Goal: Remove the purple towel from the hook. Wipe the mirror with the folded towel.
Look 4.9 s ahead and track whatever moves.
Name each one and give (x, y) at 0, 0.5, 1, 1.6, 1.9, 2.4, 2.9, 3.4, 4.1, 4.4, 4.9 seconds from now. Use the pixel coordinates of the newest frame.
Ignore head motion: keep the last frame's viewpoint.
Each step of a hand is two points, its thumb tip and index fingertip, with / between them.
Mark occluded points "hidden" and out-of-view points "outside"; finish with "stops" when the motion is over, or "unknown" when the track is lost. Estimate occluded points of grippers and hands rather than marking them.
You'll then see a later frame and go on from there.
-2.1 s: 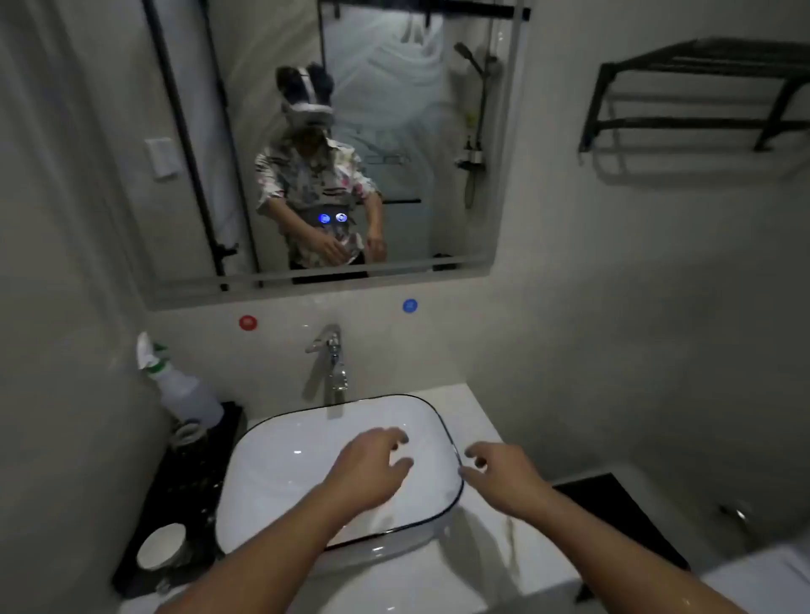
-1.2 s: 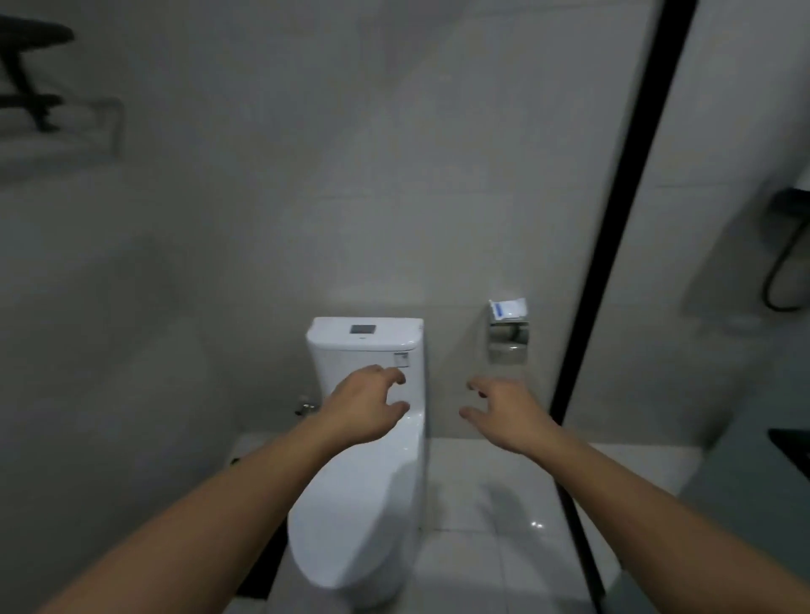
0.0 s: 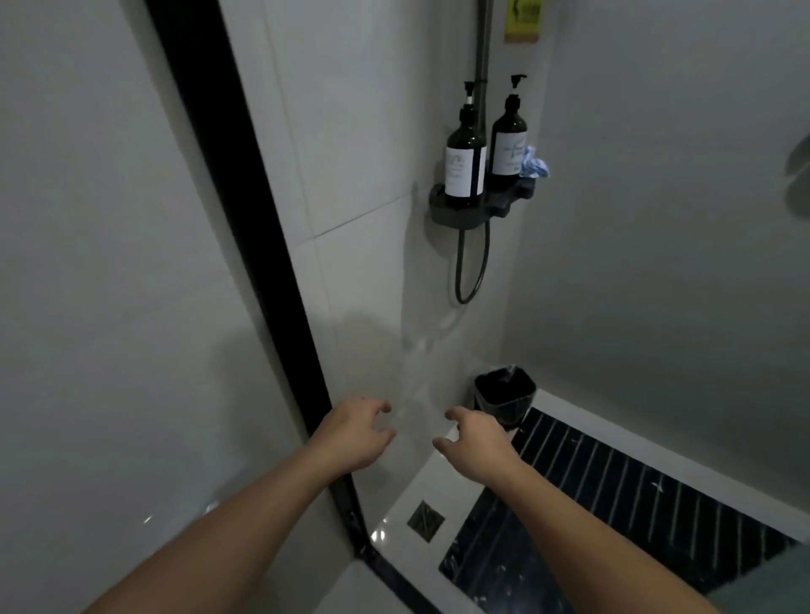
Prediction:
purple towel: hidden outside outside outside outside outside outside (699, 121) (524, 285) (516, 311) (428, 432)
left hand: (396, 430)/(388, 407) (490, 339)/(491, 330) (642, 274)/(642, 268) outside outside outside outside (705, 98)/(694, 99) (520, 277)/(515, 275) (493, 302)/(465, 313) (373, 443)/(358, 459)
right hand: (433, 436)/(449, 411) (522, 358)/(539, 352) (655, 300)/(683, 295) outside outside outside outside (720, 78)/(714, 84) (486, 275)/(496, 277) (444, 318)/(441, 328) (364, 416)/(363, 455)

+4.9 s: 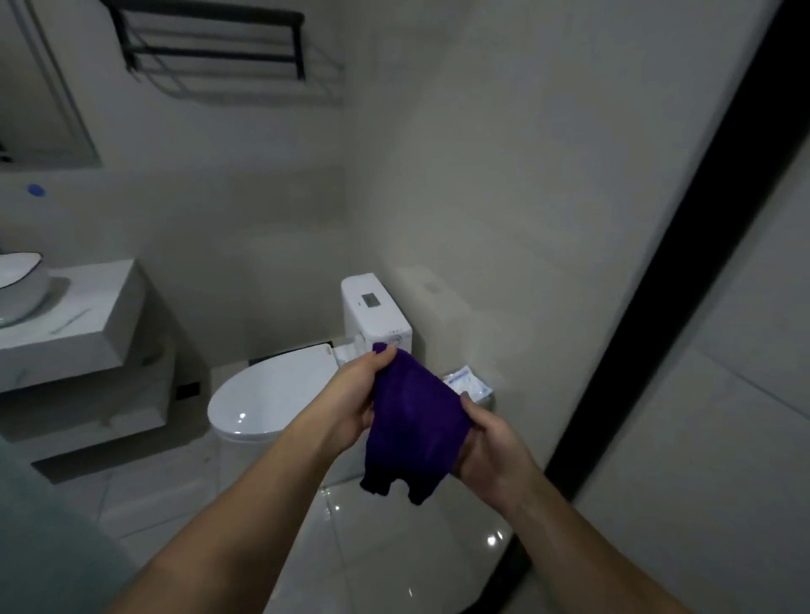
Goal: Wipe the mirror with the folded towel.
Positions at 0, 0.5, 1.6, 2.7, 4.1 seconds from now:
purple towel: (414, 424) (400, 316) (49, 233) outside outside
left hand: (400, 349)/(406, 358) (372, 281)/(367, 292) outside outside outside
right hand: (457, 398)/(434, 403) (425, 298)/(424, 297) (70, 206)/(74, 202) outside outside/(1, 68)

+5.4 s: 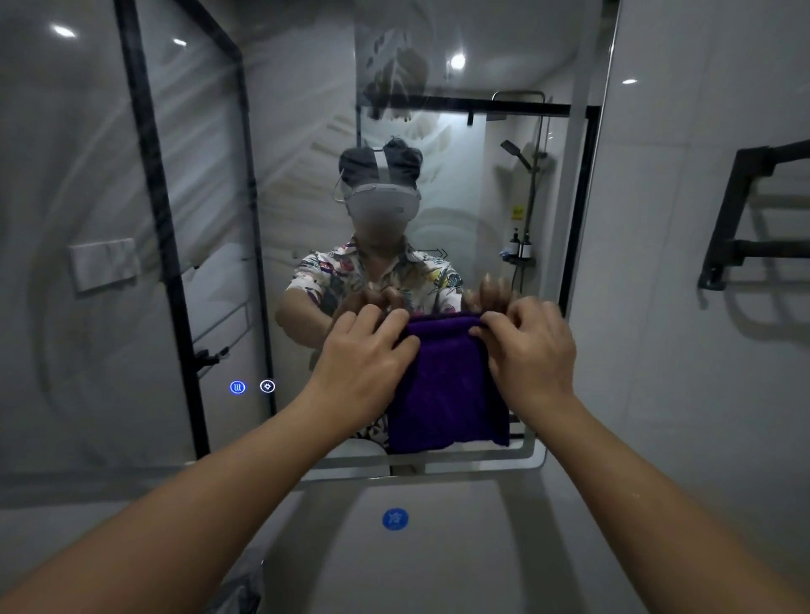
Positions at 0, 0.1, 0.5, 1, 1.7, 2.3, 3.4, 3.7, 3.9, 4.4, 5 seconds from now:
purple towel: (447, 382) (448, 383) (458, 355) (414, 372) (504, 183) (367, 206) (146, 341) (142, 433) (62, 339) (30, 331) outside
left hand: (402, 354)/(397, 345) (420, 376)/(398, 349) (385, 376)/(394, 343) (327, 373)/(333, 346) (372, 336)/(384, 297) (254, 347)/(266, 312) (117, 465)/(108, 437) (2, 456)/(14, 416) outside outside outside
right hand: (485, 319)/(497, 323) (489, 330)/(489, 324) (401, 369)/(448, 323) (380, 408)/(366, 366) (447, 198)/(464, 126) (300, 221)/(325, 149) (114, 387)/(87, 327) (109, 494)/(94, 453) (16, 389)/outside outside outside

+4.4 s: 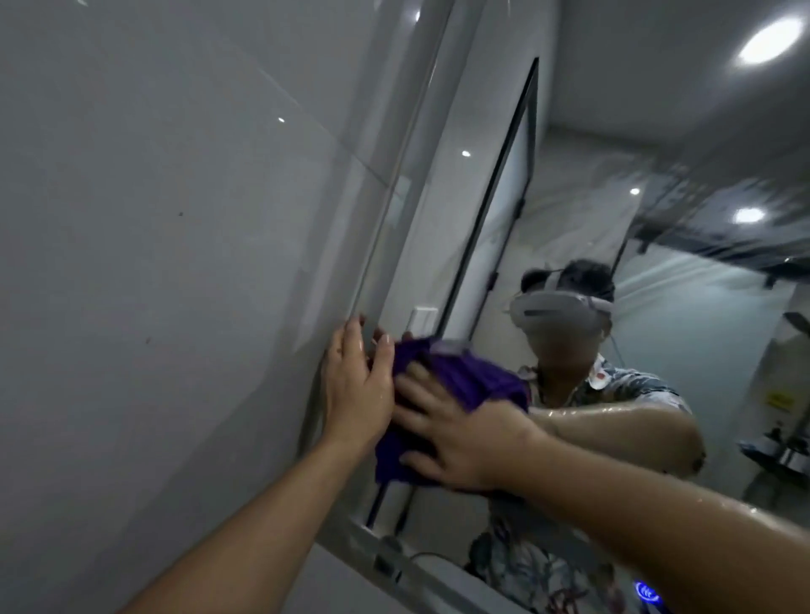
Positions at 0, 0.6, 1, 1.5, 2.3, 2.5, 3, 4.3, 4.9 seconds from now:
purple towel: (449, 408) (586, 187) (597, 330) (729, 283) outside outside outside outside outside
left hand: (387, 334)/(358, 314) (446, 217)/(415, 191) (538, 194)/(519, 155) (684, 151)/(656, 119) outside outside outside outside outside
right hand: (406, 449)/(387, 396) (520, 207)/(522, 143) (549, 370)/(514, 303) (667, 331)/(625, 255) outside outside/(790, 472) outside outside outside

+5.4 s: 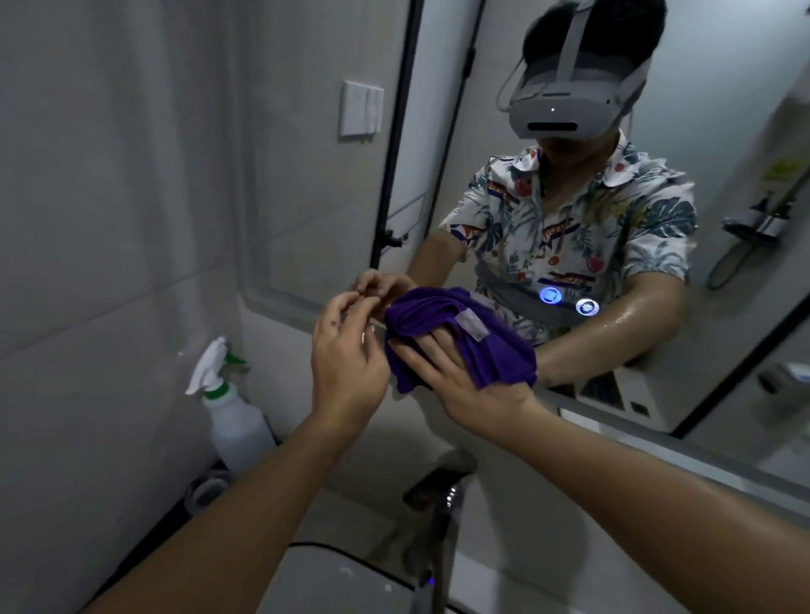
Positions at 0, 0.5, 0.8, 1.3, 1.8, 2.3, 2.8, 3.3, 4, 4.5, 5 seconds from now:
purple towel: (456, 339) (316, 265) (310, 83) outside outside outside outside outside outside outside outside
left hand: (367, 332)/(372, 302) (244, 262)/(239, 240) (260, 183)/(237, 135) (377, 48)/(368, 14) (648, 82)/outside outside outside outside outside outside outside
right hand: (443, 367)/(409, 335) (295, 318)/(283, 272) (261, 122)/(243, 43) outside outside outside outside outside outside outside unknown

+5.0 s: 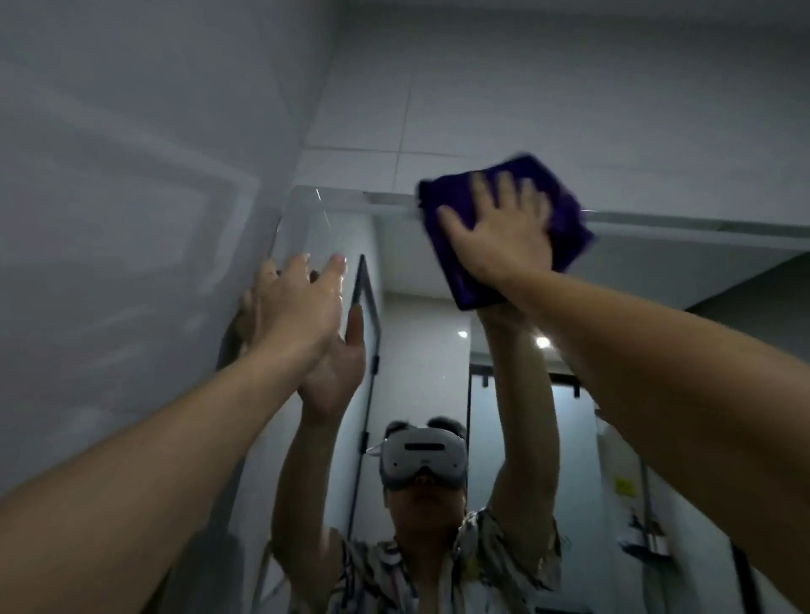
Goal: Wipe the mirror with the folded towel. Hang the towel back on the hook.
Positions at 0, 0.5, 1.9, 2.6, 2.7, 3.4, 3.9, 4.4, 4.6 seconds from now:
purple towel: (501, 230) (609, 288) outside hidden hidden hidden hidden hidden hidden
left hand: (337, 253)/(316, 259) (545, 343)/(523, 314) outside unknown
right hand: (439, 211)/(472, 178) (552, 290)/(565, 239) outside unknown

